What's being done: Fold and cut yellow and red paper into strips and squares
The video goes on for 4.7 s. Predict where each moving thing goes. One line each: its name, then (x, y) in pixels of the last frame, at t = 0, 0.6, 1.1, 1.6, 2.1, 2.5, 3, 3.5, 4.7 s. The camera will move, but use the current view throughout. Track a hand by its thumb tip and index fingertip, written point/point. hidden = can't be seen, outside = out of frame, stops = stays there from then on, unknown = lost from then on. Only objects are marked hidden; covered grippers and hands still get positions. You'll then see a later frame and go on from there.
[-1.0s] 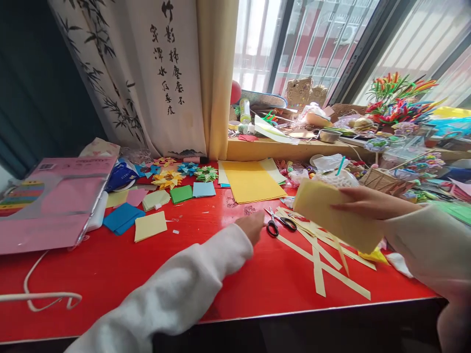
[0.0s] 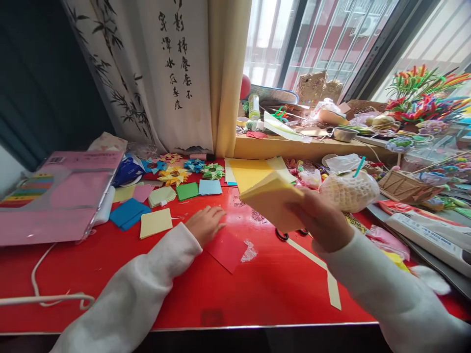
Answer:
stack of pale yellow rectangular paper: (274, 201) (226, 213) (227, 214) (227, 213) (225, 217) (222, 214) (215, 221) (204, 218) (204, 218)
left hand: (226, 220)/(228, 211) (209, 211)/(208, 207) (209, 216)/(205, 194) (207, 216)/(211, 200) (211, 218)/(211, 209) (208, 213)/(205, 197) (203, 211)/(200, 194) (266, 202)/(266, 192) (263, 178)/(266, 172)
right hand: (288, 206)/(286, 203) (233, 208)/(242, 190) (239, 212)/(245, 199) (239, 215)/(241, 199) (238, 216)/(239, 208) (236, 217)/(236, 207) (266, 204)/(268, 201) (289, 178)/(287, 178) (282, 180)/(281, 175)

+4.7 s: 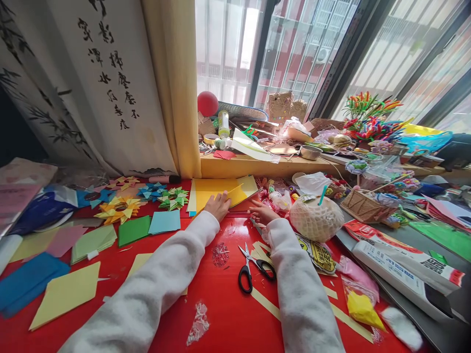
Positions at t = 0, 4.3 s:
large golden yellow paper sheets: (219, 194) (221, 210)
left hand: (228, 208)/(232, 201) (73, 270)/(94, 266)
right hand: (249, 209)/(250, 201) (208, 161)/(210, 160)

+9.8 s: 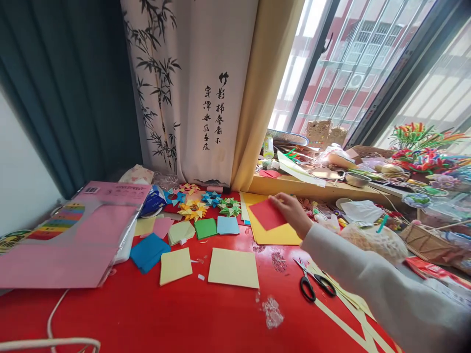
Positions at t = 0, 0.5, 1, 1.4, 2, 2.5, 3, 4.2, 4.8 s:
stack of pale yellow rectangular paper: (233, 268) (229, 268) (238, 267) (248, 257) (247, 260) (248, 261) (263, 267) (249, 259) (246, 260)
red paper square: (268, 214) (226, 271) (226, 276) (246, 265) (248, 266) (249, 268) hidden (291, 244) (265, 270)
right hand: (272, 198)/(273, 204) (234, 252)/(235, 251) (250, 285)/(255, 256) (268, 267)/(266, 255) (268, 264)/(262, 255) (269, 267)/(262, 256) (253, 321)/(254, 271) (301, 251)/(299, 246) (272, 264)/(271, 258)

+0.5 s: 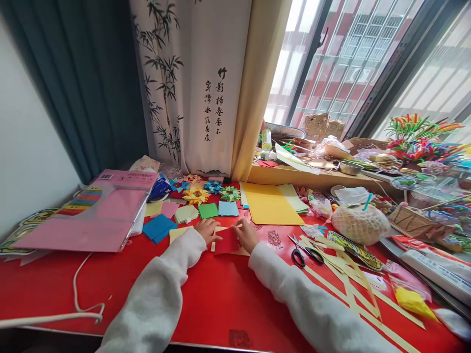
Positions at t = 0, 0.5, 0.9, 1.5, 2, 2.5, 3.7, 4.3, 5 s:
stack of pale yellow rectangular paper: (230, 240) (238, 240) (247, 230) (246, 233) (246, 234) (259, 235) (247, 232) stops
red paper square: (227, 241) (227, 245) (244, 234) (246, 235) (247, 237) hidden (284, 216) (261, 238) (260, 236)
left hand: (225, 237)/(225, 228) (224, 240)/(222, 227) (241, 234)/(234, 213) (240, 233)/(236, 227) (239, 236)/(237, 230) (251, 248)/(260, 237) (236, 229)/(232, 226) (237, 235)/(234, 225) (239, 238)/(236, 224)
right hand: (234, 225)/(235, 226) (248, 250)/(252, 229) (263, 235)/(262, 227) (263, 234)/(259, 228) (264, 235)/(258, 228) (248, 268)/(250, 234) (292, 220)/(290, 217) (267, 232)/(266, 229) (262, 237)/(261, 226)

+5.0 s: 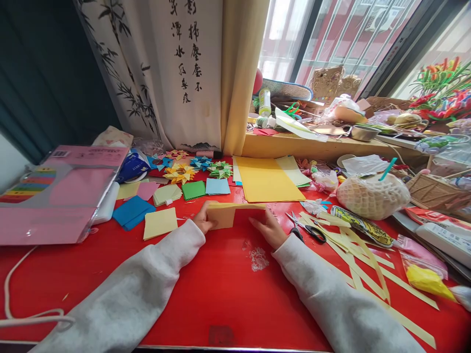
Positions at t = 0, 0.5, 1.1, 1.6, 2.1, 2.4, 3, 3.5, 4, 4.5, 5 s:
stack of pale yellow rectangular paper: (234, 214) (234, 214) (234, 213) (234, 214) (230, 230) (226, 284) (230, 231) (253, 221) (243, 219) (242, 216) (240, 217)
red paper square: (249, 218) (247, 217) (247, 217) (247, 217) (247, 226) (243, 259) (228, 210) (240, 214) (231, 218) stops
left hand: (222, 221)/(220, 205) (223, 220)/(221, 207) (223, 221)/(221, 207) (222, 221)/(221, 209) (214, 205)/(218, 204) (239, 250)/(241, 239) (224, 211)/(218, 206) (232, 227)/(229, 205) (229, 221)/(229, 214) (227, 226)/(227, 211) (228, 225)/(226, 213)
right hand: (251, 218)/(251, 205) (252, 218)/(249, 205) (255, 219)/(247, 210) (254, 219)/(247, 211) (255, 231)/(246, 223) (253, 258)/(242, 253) (247, 220)/(239, 225) (262, 214)/(252, 211) (261, 215)/(259, 197) (258, 220)/(253, 208) (257, 220)/(252, 208)

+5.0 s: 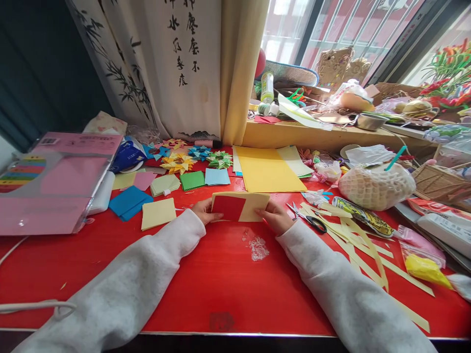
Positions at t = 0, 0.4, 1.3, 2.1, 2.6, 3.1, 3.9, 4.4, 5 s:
red paper square: (228, 208) (225, 209) (228, 212) (228, 211) (229, 210) (231, 210) (234, 211) (237, 210) (238, 208)
left hand: (228, 216)/(226, 203) (227, 215)/(225, 200) (225, 217)/(225, 209) (224, 215)/(225, 208) (226, 213)/(227, 207) (228, 211)/(227, 204) (231, 214)/(226, 203) (231, 214)/(228, 203) (233, 219)/(238, 202)

